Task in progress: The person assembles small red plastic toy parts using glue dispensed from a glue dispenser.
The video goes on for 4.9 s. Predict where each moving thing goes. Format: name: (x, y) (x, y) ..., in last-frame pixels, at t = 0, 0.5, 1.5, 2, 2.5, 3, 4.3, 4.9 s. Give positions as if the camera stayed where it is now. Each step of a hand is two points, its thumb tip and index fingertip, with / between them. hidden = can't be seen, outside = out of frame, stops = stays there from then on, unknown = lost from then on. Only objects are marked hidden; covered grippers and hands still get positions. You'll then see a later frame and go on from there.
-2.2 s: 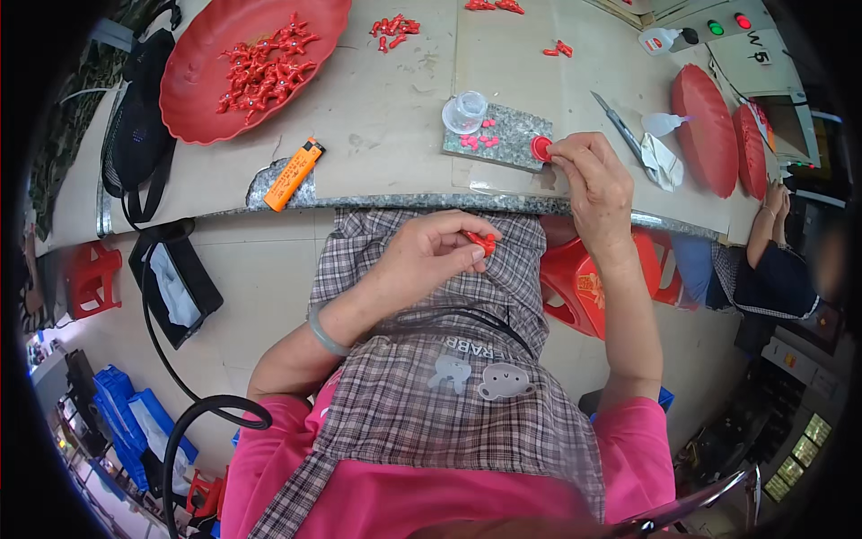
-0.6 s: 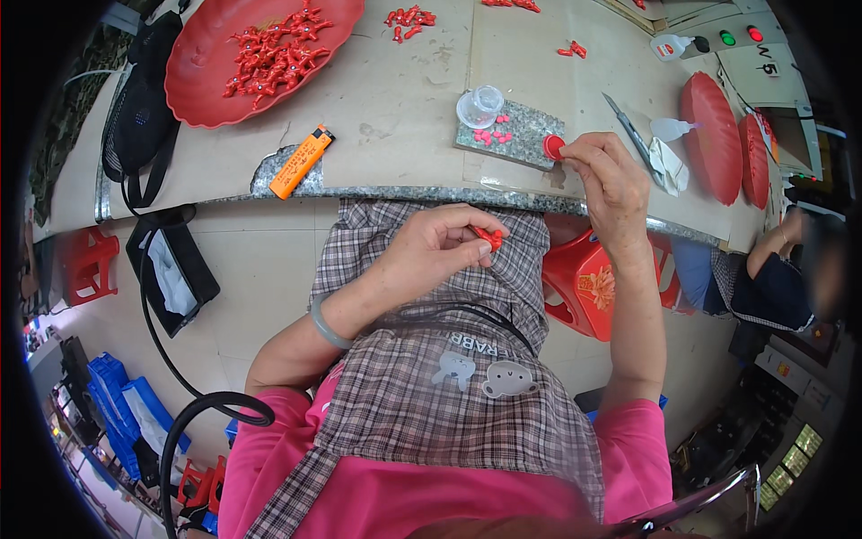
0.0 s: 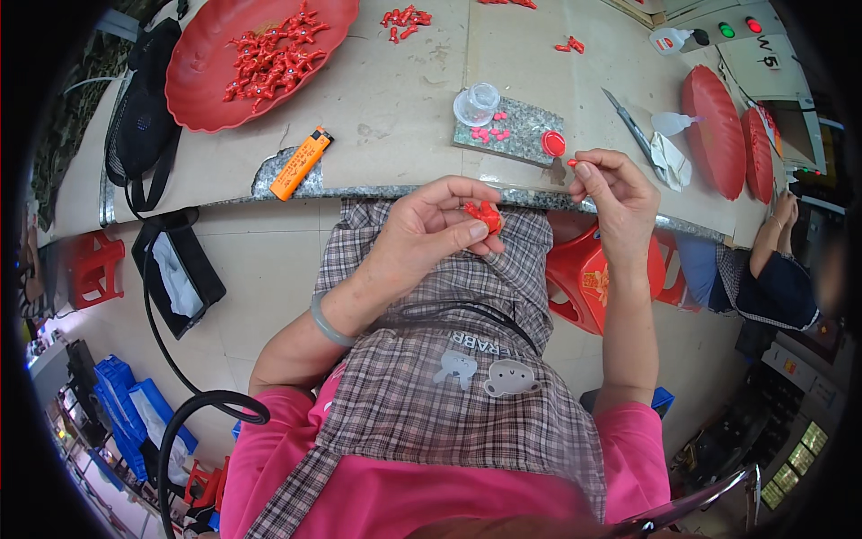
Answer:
red plastic toy figure body: (486, 216) (490, 211) (493, 226) (494, 234) (493, 231) (493, 232) (489, 230) (484, 228)
small red plastic toy limb: (572, 163) (533, 210) (509, 228) (507, 236) (510, 236) (507, 234) stops
left hand: (485, 228)/(497, 204) (485, 224)/(495, 198) (485, 232)/(497, 214) (486, 241)/(497, 225) (484, 236)/(495, 223) stops
right hand: (579, 166)/(578, 154) (538, 215)/(535, 202) (504, 240)/(517, 225) (505, 245)/(515, 235) (509, 242)/(508, 230) (509, 242)/(504, 227) (515, 227)/(509, 229) (512, 231)/(509, 228)

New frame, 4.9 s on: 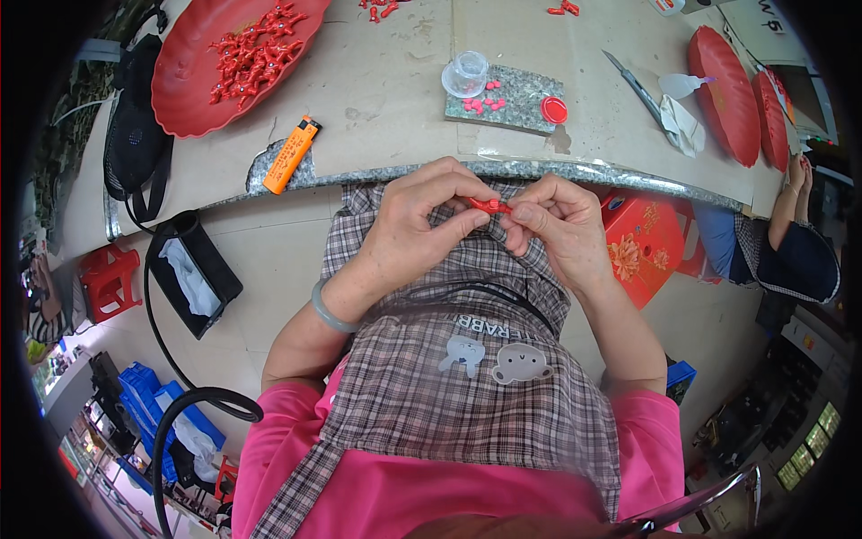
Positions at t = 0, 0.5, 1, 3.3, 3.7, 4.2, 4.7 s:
red plastic toy figure body: (486, 205) (491, 215) (494, 224) (492, 237) (493, 236) (493, 237) hidden
small red plastic toy limb: (505, 209) (513, 224) (510, 233) (509, 244) stops
left hand: (481, 215)/(491, 197) (484, 225)/(493, 205) (487, 233)/(498, 218) (490, 247)/(498, 232) stops
right hand: (516, 206)/(513, 203) (512, 229)/(517, 211) (523, 240)/(525, 233) (498, 247)/(512, 236) stops

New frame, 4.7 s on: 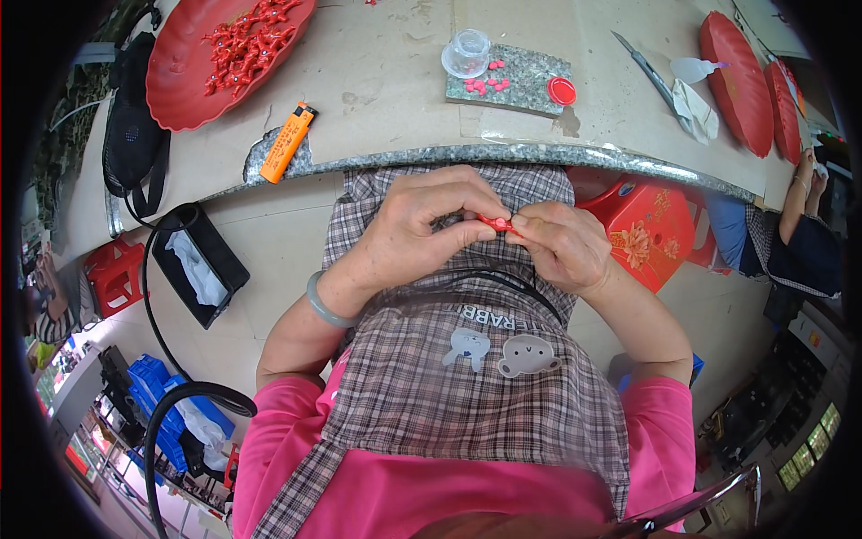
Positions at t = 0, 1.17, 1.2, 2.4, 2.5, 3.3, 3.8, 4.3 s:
red plastic toy figure body: hidden (489, 203) (489, 203) (486, 207) (487, 205) (436, 145) (218, 22) hidden
small red plastic toy limb: (513, 230) (510, 203) (510, 204) (509, 203) (509, 205) (459, 133) hidden hidden
right hand: (503, 234)/(516, 222) (504, 211)/(509, 202) (505, 210)/(510, 202) (503, 215)/(504, 197) (507, 215)/(509, 197) (534, 202)/(535, 175) (546, 195)/(545, 184) (561, 194)/(559, 184)

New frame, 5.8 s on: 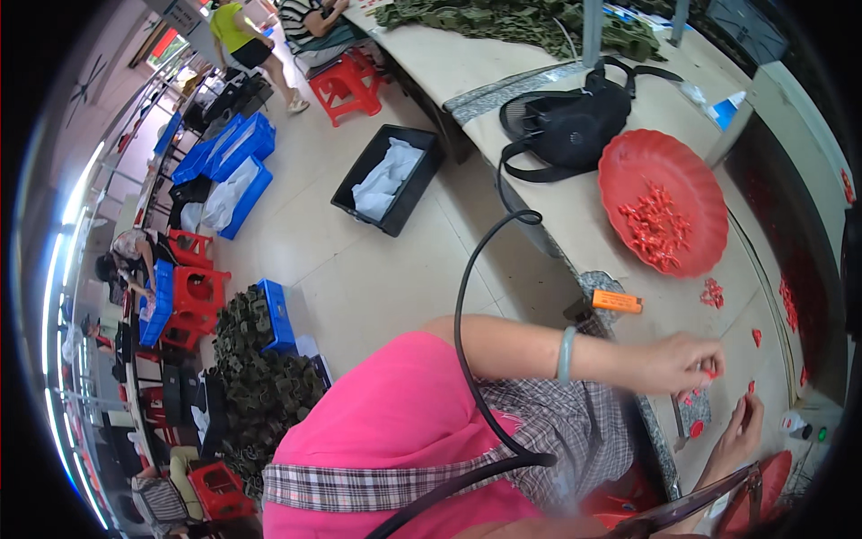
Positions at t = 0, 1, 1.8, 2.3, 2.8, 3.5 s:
red plastic toy figure body: (708, 372) hidden (637, 424) (634, 429) stops
small red plastic toy limb: (752, 387) hidden (668, 449) (690, 446) (696, 436) (696, 432)
left hand: (703, 384)/(709, 377) (639, 446)/(643, 436) (634, 422)/(659, 421) (631, 430)/(646, 426) (626, 433)/(638, 431) (626, 434)/(638, 432)
right hand: (744, 404)/(747, 399) (647, 449)/(653, 445) (666, 453)/(670, 444) (686, 450)/(689, 443) (698, 443)/(703, 435) (697, 442)/(703, 434)

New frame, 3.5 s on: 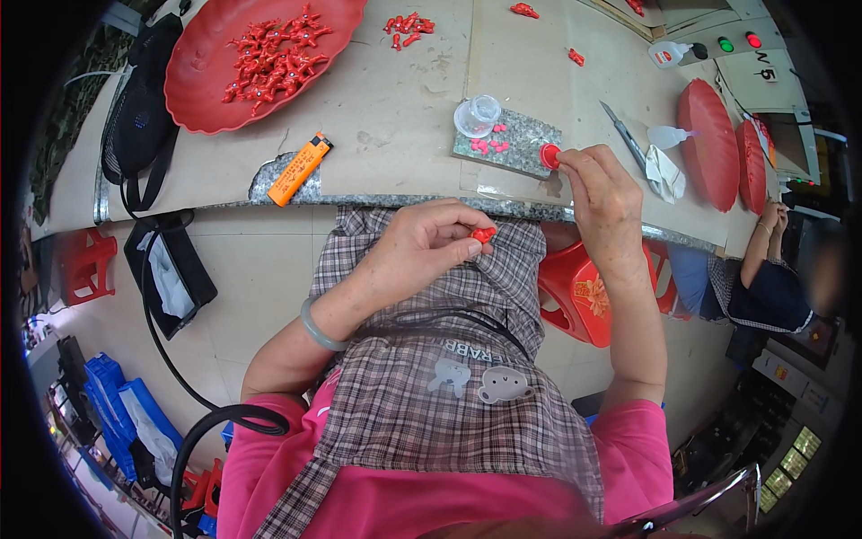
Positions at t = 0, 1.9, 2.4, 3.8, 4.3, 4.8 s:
small red plastic toy limb: (555, 163) (515, 231) (510, 234) (508, 244) (510, 234) (504, 232)
right hand: (571, 166)/(567, 154) (521, 235)/(523, 227) (511, 241)/(517, 233) (498, 252)/(510, 241) (497, 250)/(507, 221) (503, 240)/(510, 221)

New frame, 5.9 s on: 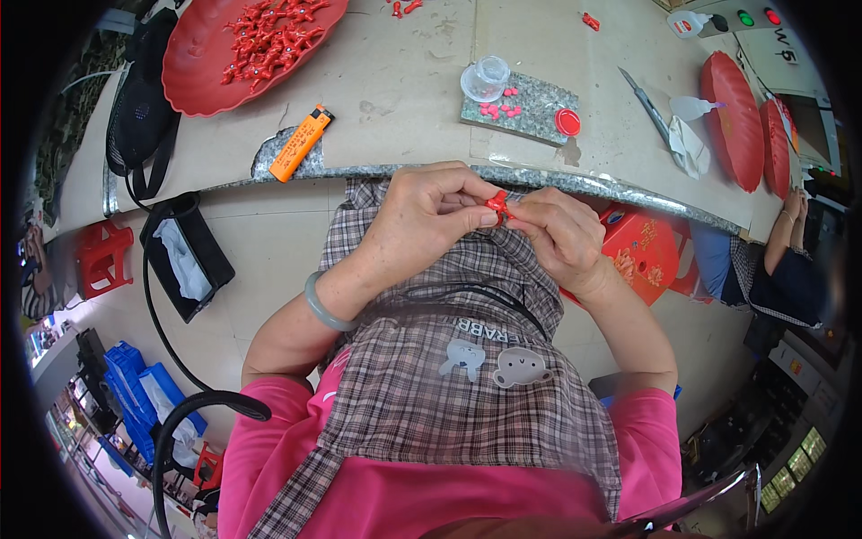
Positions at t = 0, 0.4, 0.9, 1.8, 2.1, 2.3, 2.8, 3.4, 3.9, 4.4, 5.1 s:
right hand: (507, 218)/(513, 208) (506, 220)/(512, 206) (505, 221)/(512, 207) (503, 223)/(510, 208) (502, 221)/(512, 208) (504, 221)/(512, 207) (504, 220)/(513, 207) (516, 208)/(515, 202) (514, 207)/(512, 203) (513, 205)/(509, 196) (513, 209)/(508, 189)

